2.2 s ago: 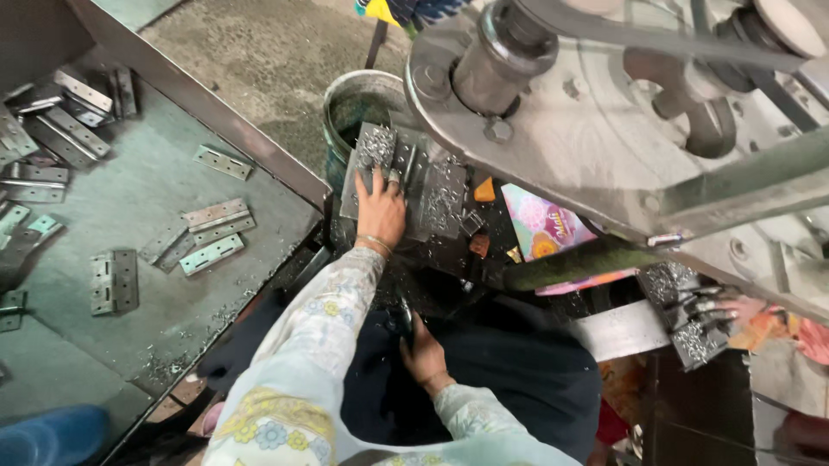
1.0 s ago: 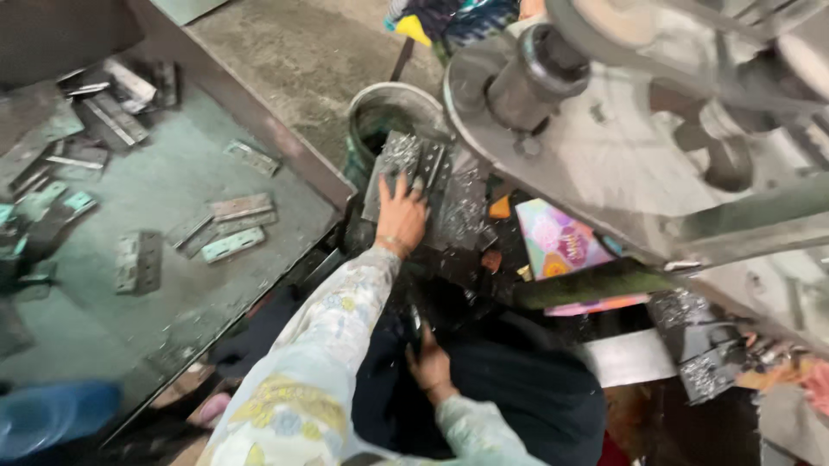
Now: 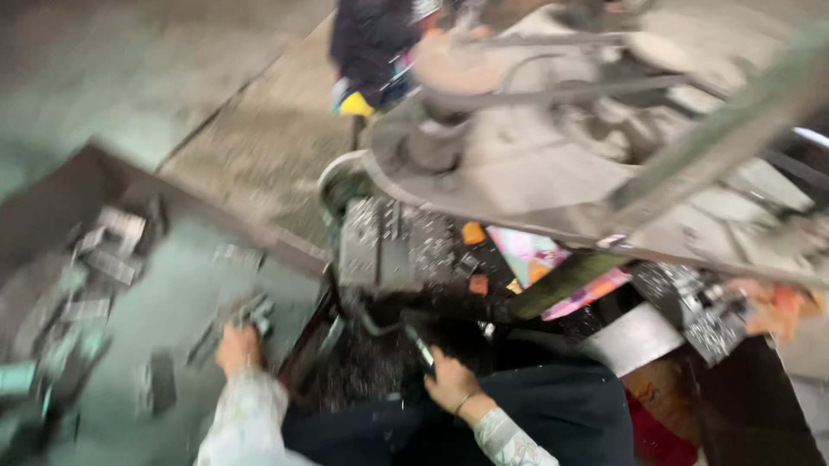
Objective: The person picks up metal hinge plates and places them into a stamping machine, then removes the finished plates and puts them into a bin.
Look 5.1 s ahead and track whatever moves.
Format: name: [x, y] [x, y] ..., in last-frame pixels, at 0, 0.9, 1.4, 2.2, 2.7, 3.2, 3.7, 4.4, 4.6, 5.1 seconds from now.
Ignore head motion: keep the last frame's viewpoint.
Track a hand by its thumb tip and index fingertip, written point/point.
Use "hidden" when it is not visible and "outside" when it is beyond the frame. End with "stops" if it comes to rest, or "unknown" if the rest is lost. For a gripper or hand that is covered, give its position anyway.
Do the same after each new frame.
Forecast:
steel hinge plate: [255, 317] [277, 345] [286, 335] [275, 321] [285, 329] [286, 333] [296, 342] [310, 279] [369, 266] [396, 274]
bent metal lever handle: [417, 343] [426, 351] [426, 342] [414, 333] [427, 333] [551, 376] [551, 376] [424, 342] [425, 347] [423, 349]
left hand: [247, 316]/[242, 321] [280, 329]/[262, 303] [277, 341]/[262, 321] [274, 331]/[273, 329] [283, 338]/[264, 328] [274, 339]/[255, 326] [291, 351]/[264, 334] [301, 284]/[284, 254] [356, 272]/[338, 248] [408, 302]/[399, 287]
right hand: [427, 374]/[435, 345] [422, 388]/[429, 366] [422, 383]/[429, 360] [417, 377]/[424, 350] [426, 381]/[434, 343] [517, 419]/[511, 370] [458, 434]/[449, 394] [429, 402]/[422, 369] [432, 404]/[427, 364] [432, 393]/[433, 344]

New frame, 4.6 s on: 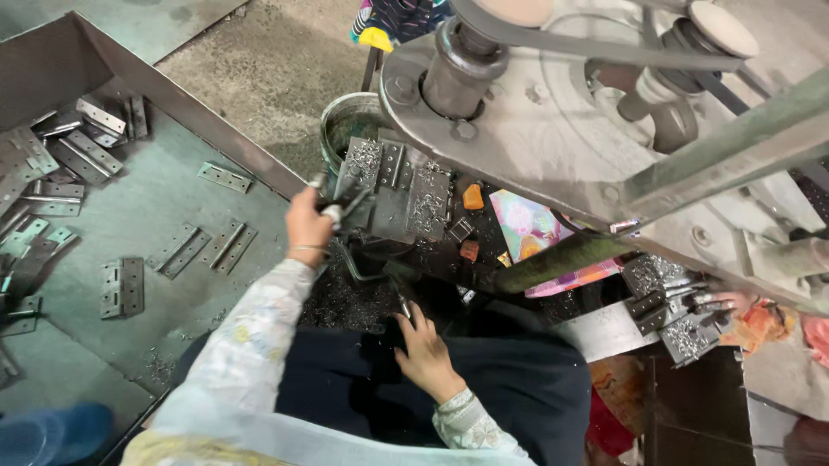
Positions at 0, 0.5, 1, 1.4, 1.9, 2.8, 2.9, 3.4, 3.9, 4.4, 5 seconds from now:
steel hinge plate: [350, 205] [379, 220] [381, 207] [385, 200] [388, 190] [387, 177] [390, 171] [391, 170] [395, 166] [393, 183] [387, 220]
bent metal lever handle: [400, 296] [398, 299] [394, 300] [389, 315] [393, 303] [393, 306] [388, 316] [394, 306] [392, 317] [399, 295] [399, 304]
left hand: [336, 209]/[318, 181] [387, 248]/[379, 232] [388, 232]/[378, 224] [382, 231]/[376, 225] [381, 223]/[379, 220] [381, 209]/[379, 206] [383, 208]/[380, 204] [385, 211]/[380, 204] [390, 204]/[386, 193] [387, 222]/[382, 211] [372, 251]/[374, 239]
right hand: [398, 352]/[399, 313] [400, 341]/[407, 294] [396, 338]/[409, 301] [388, 347]/[401, 318] [398, 344]/[410, 311] [395, 345]/[406, 312] [389, 343]/[401, 313] [396, 341]/[408, 308] [390, 348]/[403, 319] [401, 330]/[412, 300] [401, 334]/[411, 305]

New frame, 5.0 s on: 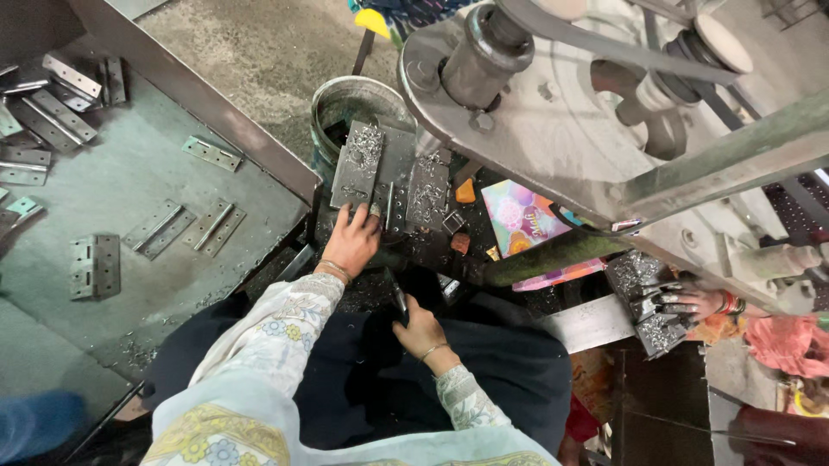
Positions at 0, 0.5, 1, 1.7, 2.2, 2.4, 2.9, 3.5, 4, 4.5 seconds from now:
steel hinge plate: [389, 207] [403, 211] [392, 204] [393, 182] [388, 182] [388, 180] [390, 175] [396, 165] [395, 156] [394, 152]
left hand: [372, 238]/[374, 226] [391, 223]/[394, 204] [375, 217]/[377, 196] [390, 211]/[382, 203] [386, 217]/[380, 211] [388, 216]/[381, 210] [384, 210]/[381, 206] [385, 200]/[382, 194] [386, 198]/[383, 193] [390, 191]/[382, 187]
right hand: [395, 322]/[406, 294] [424, 253]/[440, 227] [395, 243]/[398, 211] [388, 332]/[401, 299] [397, 326]/[408, 293] [385, 331]/[400, 302] [394, 329]/[407, 297] [389, 330]/[403, 299] [384, 335]/[398, 307] [392, 327]/[404, 296]

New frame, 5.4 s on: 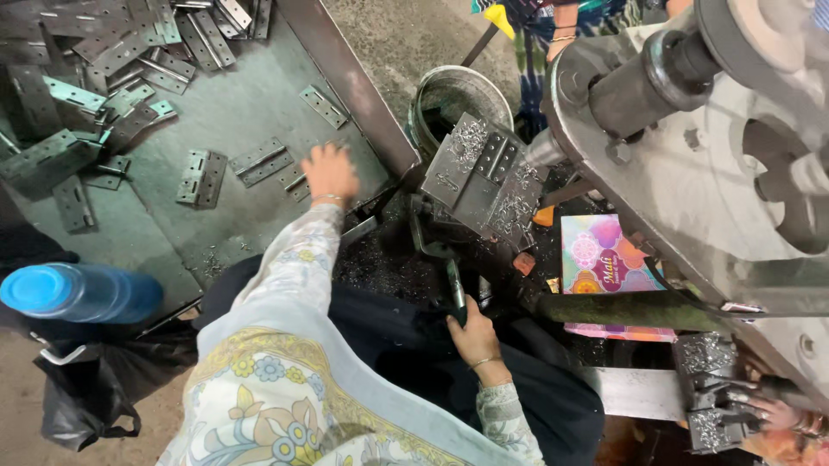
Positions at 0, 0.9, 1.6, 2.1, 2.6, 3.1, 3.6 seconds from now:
steel hinge plate: [297, 183] [340, 164] [491, 196] [487, 196] [478, 192] [485, 179] [487, 179]
bent metal lever handle: [453, 277] [456, 274] [459, 287] [454, 289] [455, 287] [449, 288] [445, 292]
left hand: [351, 170]/[345, 150] [337, 163]/[321, 129] [464, 195]/[477, 175] [469, 220]/[467, 211] [462, 221]/[458, 216] [472, 205]/[466, 202] [465, 211]/[462, 206]
right hand: [449, 317]/[465, 295] [450, 315]/[466, 291] [449, 319]/[468, 292] [446, 319]/[465, 293] [447, 318]/[465, 292] [440, 324]/[459, 298] [433, 322]/[455, 297]

